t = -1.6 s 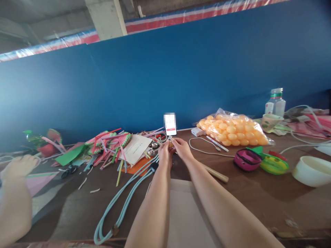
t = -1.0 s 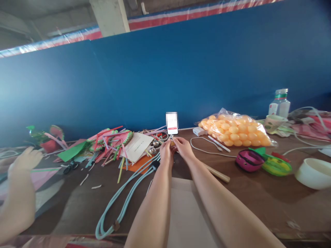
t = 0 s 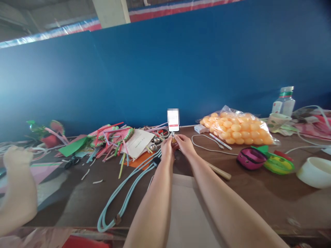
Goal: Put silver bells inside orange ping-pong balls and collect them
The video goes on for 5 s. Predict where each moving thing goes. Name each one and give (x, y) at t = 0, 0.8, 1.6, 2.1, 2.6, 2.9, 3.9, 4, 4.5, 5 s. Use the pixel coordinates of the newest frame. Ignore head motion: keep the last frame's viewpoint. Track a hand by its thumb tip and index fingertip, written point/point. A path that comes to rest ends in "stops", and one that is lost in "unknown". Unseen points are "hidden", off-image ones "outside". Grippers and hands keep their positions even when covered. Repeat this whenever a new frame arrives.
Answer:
right hand: (174, 135)/(173, 137) (174, 135)/(173, 136) (174, 135)/(172, 136) (175, 134)/(173, 136) (174, 135)/(172, 136) (175, 132)/(173, 135) (175, 134)/(172, 132) (177, 132)/(173, 131) (175, 134)/(173, 130) (180, 131)/(179, 132)

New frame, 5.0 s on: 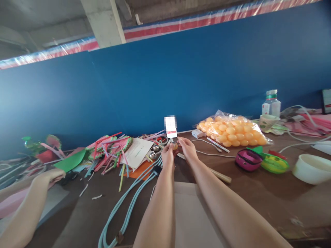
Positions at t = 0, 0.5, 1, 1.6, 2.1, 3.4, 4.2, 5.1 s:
orange ping-pong ball with silver bell: (174, 145) (171, 149) (169, 149) (169, 147) (168, 147) (167, 147) stops
hammer with wooden handle: (209, 170) (199, 165) (195, 152) (199, 151) (202, 150) (200, 150) (200, 153) (199, 154)
left hand: (172, 142)/(173, 144) (168, 144)/(169, 145) (166, 145)/(165, 147) (165, 144)/(165, 146) stops
right hand: (178, 138)/(177, 138) (184, 159)/(185, 154) (184, 144)/(183, 139) (184, 144)/(181, 139) (183, 145)/(180, 141) (183, 144)/(180, 138) (181, 147)/(178, 142) (181, 148)/(178, 144)

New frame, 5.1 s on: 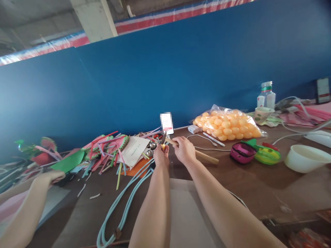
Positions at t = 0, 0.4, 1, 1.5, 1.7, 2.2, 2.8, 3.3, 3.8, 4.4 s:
orange ping-pong ball with silver bell: (163, 147) (162, 147) (169, 145) (171, 143) (172, 143) (174, 143) stops
hammer with wooden handle: (190, 150) (198, 159) (213, 168) stops
left hand: (158, 143)/(160, 144) (158, 144)/(160, 144) (165, 142)/(166, 141) (169, 140)/(170, 138) (170, 140)/(170, 138) (172, 140)/(172, 137) (176, 141)/(174, 137) stops
right hand: (176, 144)/(173, 140) (182, 151)/(181, 149) (175, 141)/(172, 140) (173, 140)/(172, 139) (173, 140)/(173, 139) (175, 137)/(175, 140) (176, 139)/(177, 140) (175, 139)/(176, 140) (178, 134)/(176, 140) (174, 138)/(175, 140)

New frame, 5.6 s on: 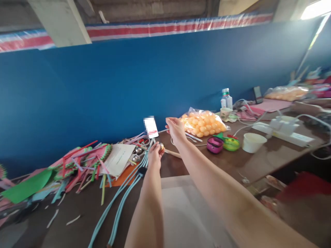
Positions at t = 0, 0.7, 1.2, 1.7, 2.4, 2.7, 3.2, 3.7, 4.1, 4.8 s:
magenta plastic container: (215, 145) (214, 147) (216, 147) (215, 148) (211, 152) (209, 153) (206, 148) stops
right hand: (166, 119)/(166, 121) (219, 145)/(218, 145) (219, 145)/(215, 147) (216, 146)/(214, 147) (214, 154)/(213, 153) (214, 160)/(213, 160) (220, 150)/(217, 149) (237, 152)/(234, 153) (234, 154)/(232, 155) (213, 156)/(210, 158)

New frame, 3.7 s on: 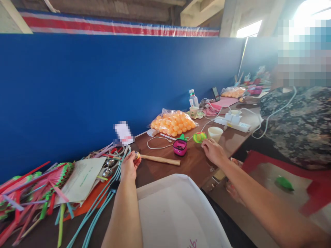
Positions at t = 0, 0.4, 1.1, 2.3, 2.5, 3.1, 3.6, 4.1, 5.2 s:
orange ping-pong ball with silver bell: (137, 156) (137, 156) (137, 156) (137, 156) (136, 156) (132, 157) (129, 152) (126, 149) (125, 149)
left hand: (135, 154)/(134, 151) (135, 154)/(134, 151) (135, 153)/(134, 151) (134, 153)/(133, 151) (134, 153)/(133, 152) (130, 153)/(129, 154) (124, 149)/(124, 148) (121, 147)/(121, 145) (120, 145)/(122, 146)
right hand: (204, 145)/(202, 147) (202, 148)/(200, 149) (185, 154)/(183, 156) (136, 148)/(138, 149) (125, 149)/(127, 148) (128, 151)/(128, 151) (125, 146)/(127, 145) (125, 141)/(128, 143) (124, 146)/(126, 146)

